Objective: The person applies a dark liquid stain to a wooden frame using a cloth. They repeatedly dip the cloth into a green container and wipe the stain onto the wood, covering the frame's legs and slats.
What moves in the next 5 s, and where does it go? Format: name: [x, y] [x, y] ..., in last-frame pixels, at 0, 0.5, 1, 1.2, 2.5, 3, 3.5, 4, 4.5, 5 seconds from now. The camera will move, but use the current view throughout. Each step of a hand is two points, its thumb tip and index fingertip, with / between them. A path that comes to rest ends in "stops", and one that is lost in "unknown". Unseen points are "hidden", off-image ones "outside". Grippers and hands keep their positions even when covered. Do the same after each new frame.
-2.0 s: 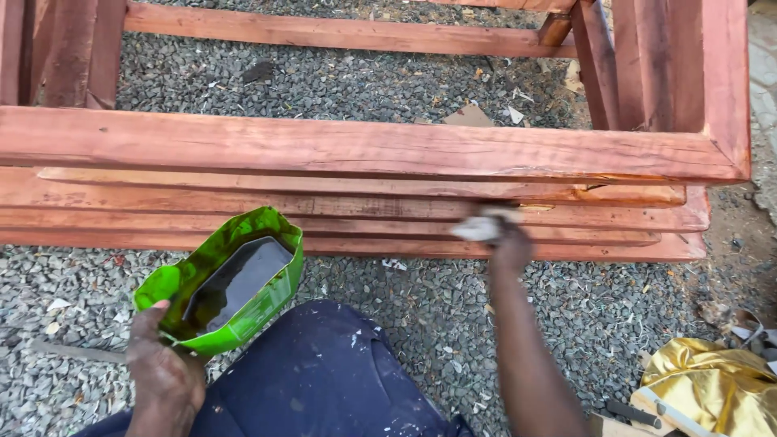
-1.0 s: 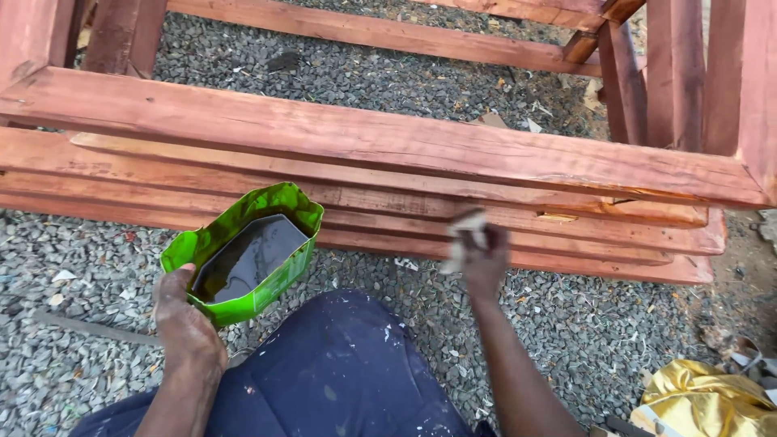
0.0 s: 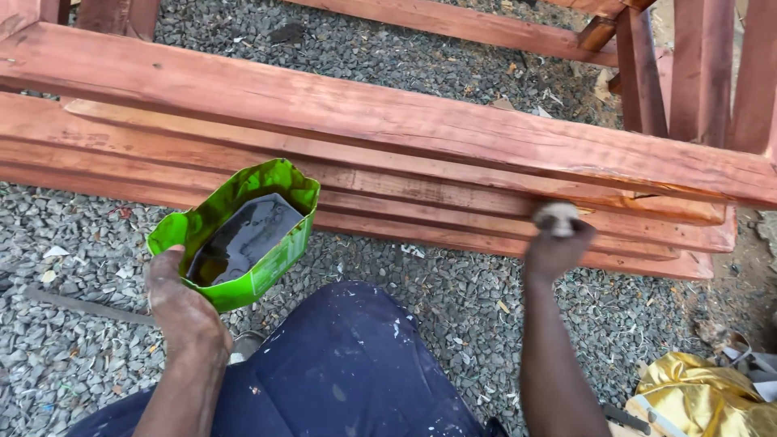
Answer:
green cut plastic container: [239, 235] [216, 231] [206, 233] [210, 235] [317, 267] [325, 271] [314, 281] [297, 283] [252, 281] [183, 258]
stained white cloth: [556, 217] [344, 196] [454, 209] [376, 201] [339, 261] [369, 252] [373, 270] [348, 262] [359, 259] [358, 238]
left hand: [182, 254]/[174, 248] [153, 257]/[143, 252] [133, 268]/[130, 263] [140, 263]/[137, 256] [269, 248]/[258, 226] [279, 247]/[270, 225] [268, 250]/[263, 233] [246, 258]/[243, 239] [196, 264]/[194, 250] [116, 277]/[101, 278]
right hand: [545, 216]/[564, 218] [354, 184]/[360, 175] [466, 205]/[468, 199] [383, 190]/[388, 191] [348, 262]/[339, 249] [360, 234]/[350, 237] [351, 265]/[350, 273] [330, 253]/[329, 258] [344, 237]/[327, 240] [359, 239]/[360, 224]

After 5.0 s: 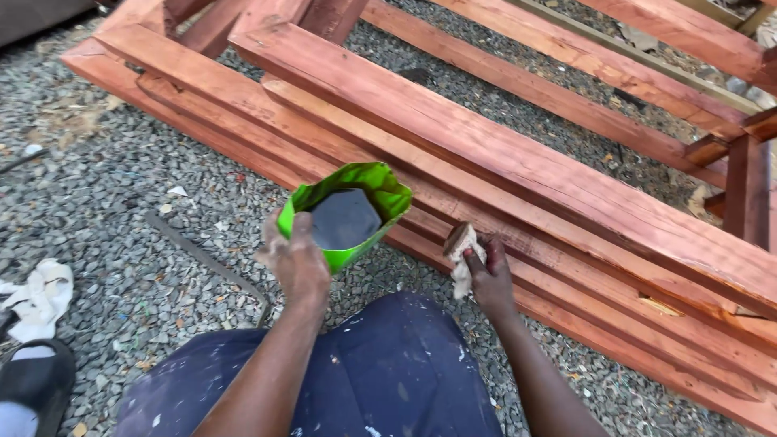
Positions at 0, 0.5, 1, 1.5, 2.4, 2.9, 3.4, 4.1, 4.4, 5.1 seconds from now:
green cut plastic container: [345, 216] [328, 210] [279, 171] [272, 170] [183, 131] [196, 128] [169, 117] [133, 116] [114, 102] [117, 99]
stained white cloth: [463, 255] [409, 180] [383, 181] [426, 178] [453, 193] [468, 201] [325, 131] hidden hidden [289, 111]
left hand: [304, 212]/[279, 211] [278, 208]/[252, 206] [236, 157]/[233, 162] [218, 166]/[198, 178] [127, 143]/[124, 170] [141, 128]/[144, 151] [113, 120]/[120, 150] [83, 123]/[88, 154] [66, 113]/[78, 145] [71, 107]/[86, 143]
right hand: [464, 256]/[469, 243] [406, 183]/[426, 192] [407, 171]/[409, 176] [413, 191]/[427, 171] [350, 158]/[354, 163] [458, 208]/[477, 192] [320, 142]/[328, 126] [274, 124]/[279, 127] [381, 176]/[383, 180] [295, 121]/[300, 107]

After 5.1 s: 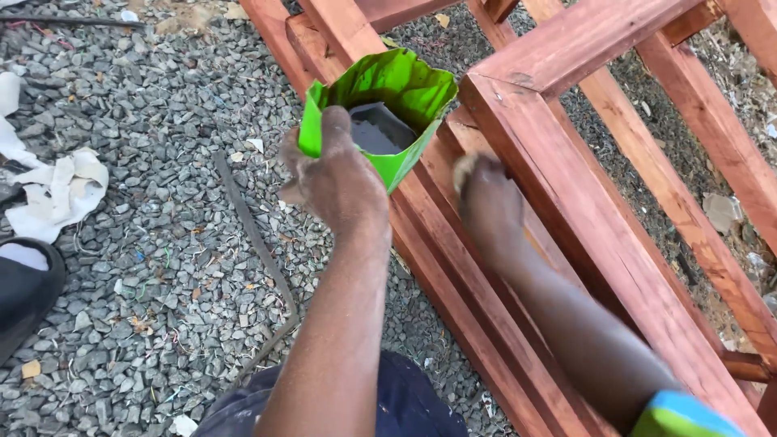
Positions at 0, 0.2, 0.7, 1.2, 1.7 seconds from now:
green cut plastic container: [378, 115] [373, 105] [364, 105] [456, 239] [566, 386]
stained white cloth: [467, 170] [483, 193] [533, 266] [605, 373] [572, 388]
left hand: [339, 108]/[298, 133] [341, 106]/[297, 130] [335, 104]/[289, 123] [407, 198]/[399, 194] [567, 324]/[563, 315]
right hand: [469, 184]/[480, 172] [460, 200]/[457, 192] [480, 231]/[480, 235] [608, 375]/[593, 342] [587, 404]/[563, 359]

